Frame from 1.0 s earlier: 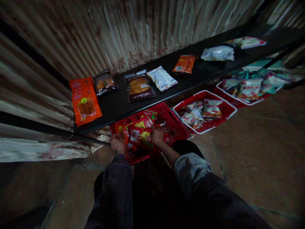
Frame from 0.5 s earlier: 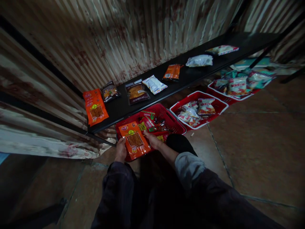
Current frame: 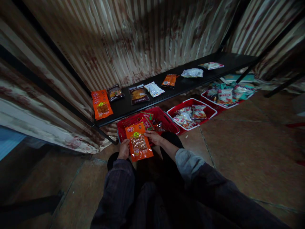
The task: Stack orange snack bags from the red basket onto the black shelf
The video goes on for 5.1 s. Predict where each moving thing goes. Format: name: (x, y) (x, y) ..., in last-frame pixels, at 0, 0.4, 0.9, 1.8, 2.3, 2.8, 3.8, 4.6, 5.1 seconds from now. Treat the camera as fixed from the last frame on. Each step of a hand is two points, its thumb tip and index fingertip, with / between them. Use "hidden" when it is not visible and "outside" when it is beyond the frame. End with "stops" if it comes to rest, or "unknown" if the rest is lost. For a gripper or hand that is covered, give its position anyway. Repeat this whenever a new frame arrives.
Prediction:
orange snack bag: (139, 141) (140, 144) (141, 146) (141, 137) (138, 134) (135, 132) (136, 135) (133, 130) (133, 127)
left hand: (131, 139)/(129, 141) (130, 136)/(130, 137) (129, 137)/(129, 139) (136, 143)/(135, 140) (136, 146)/(135, 139) (135, 144)/(133, 138) (129, 139)/(129, 137) (125, 130)/(124, 130) (128, 128)/(123, 125)

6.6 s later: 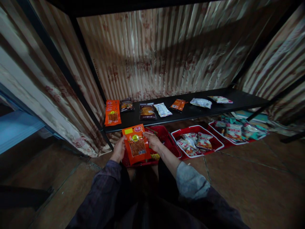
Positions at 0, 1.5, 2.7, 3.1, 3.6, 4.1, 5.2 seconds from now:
orange snack bag: (136, 144) (129, 135) (142, 140) (137, 140) (139, 137) (141, 131) (136, 129)
left hand: (126, 136)/(127, 136) (123, 135)/(122, 134) (134, 137)/(133, 136) (129, 136)/(128, 136) (131, 134)/(129, 135) (136, 143)/(136, 139) (134, 140)/(132, 136)
right hand: (142, 134)/(142, 133) (133, 128)/(134, 127) (146, 133)/(147, 130) (141, 131)/(141, 129) (143, 134)/(143, 131) (145, 129)/(146, 127) (145, 138)/(142, 133)

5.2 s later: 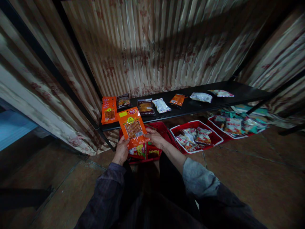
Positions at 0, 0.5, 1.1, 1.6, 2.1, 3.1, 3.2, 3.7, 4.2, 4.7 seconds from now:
orange snack bag: (133, 127) (129, 124) (143, 131) (144, 134) (145, 133) (141, 132) (140, 131) (137, 127) (131, 127) (128, 125)
left hand: (131, 139)/(129, 135) (132, 137)/(132, 132) (134, 138)/(131, 133) (137, 137)/(134, 137) (138, 137)/(136, 137) (132, 134)/(130, 135) (131, 135)/(130, 135) (132, 137)/(131, 133) (127, 137)/(126, 133) (125, 136)/(123, 132)
right hand: (142, 136)/(140, 131) (134, 134)/(135, 123) (147, 128)/(144, 129) (148, 130)/(145, 132) (150, 130)/(147, 130) (146, 129)/(143, 129) (145, 128)/(143, 129) (142, 128)/(140, 126) (138, 133)/(136, 128) (134, 130)/(133, 126)

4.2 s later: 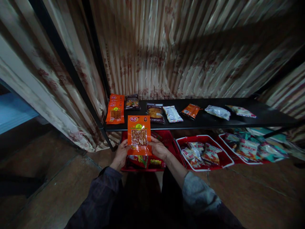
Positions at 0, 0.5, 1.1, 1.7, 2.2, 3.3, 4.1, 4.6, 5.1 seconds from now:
orange snack bag: (139, 135) (136, 132) (134, 132) (134, 133) (134, 133) (120, 116) (116, 113) stops
left hand: (134, 146)/(133, 141) (131, 144)/(129, 138) (129, 144)/(128, 138) (129, 144)/(128, 139) (126, 137)/(125, 138) (112, 120)/(114, 121) (110, 118)/(109, 115) (110, 118)/(110, 116) (111, 119)/(111, 117)
right hand: (146, 144)/(144, 137) (142, 139)/(141, 134) (143, 138)/(141, 133) (142, 134)/(142, 133) (141, 134)/(141, 133) (126, 119)/(125, 116) unknown

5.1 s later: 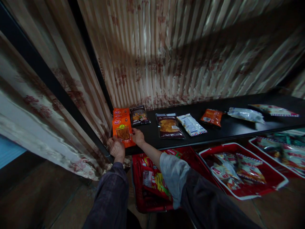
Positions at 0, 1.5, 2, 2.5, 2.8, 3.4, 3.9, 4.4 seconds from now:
left hand: (117, 141)/(116, 138) (156, 201)/(160, 202) (156, 205)/(160, 204) (166, 208)/(170, 206) (166, 199)/(171, 199) (164, 203)/(168, 201) (157, 196)/(160, 195) (157, 197)/(160, 196)
right hand: (132, 134)/(131, 130) (185, 188)/(181, 185) unknown

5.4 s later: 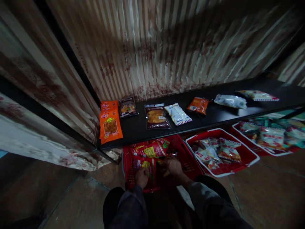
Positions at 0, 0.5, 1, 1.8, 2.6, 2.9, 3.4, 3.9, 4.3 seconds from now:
orange snack bag: hidden hidden (160, 176) hidden (156, 179) (159, 180) (155, 175) (164, 159) (161, 145)
left hand: (144, 173)/(148, 172) (149, 187)/(152, 185) (147, 181)/(147, 181) unknown
right hand: (167, 162)/(164, 164) (168, 167)/(168, 167) (168, 170)/(165, 169) unknown

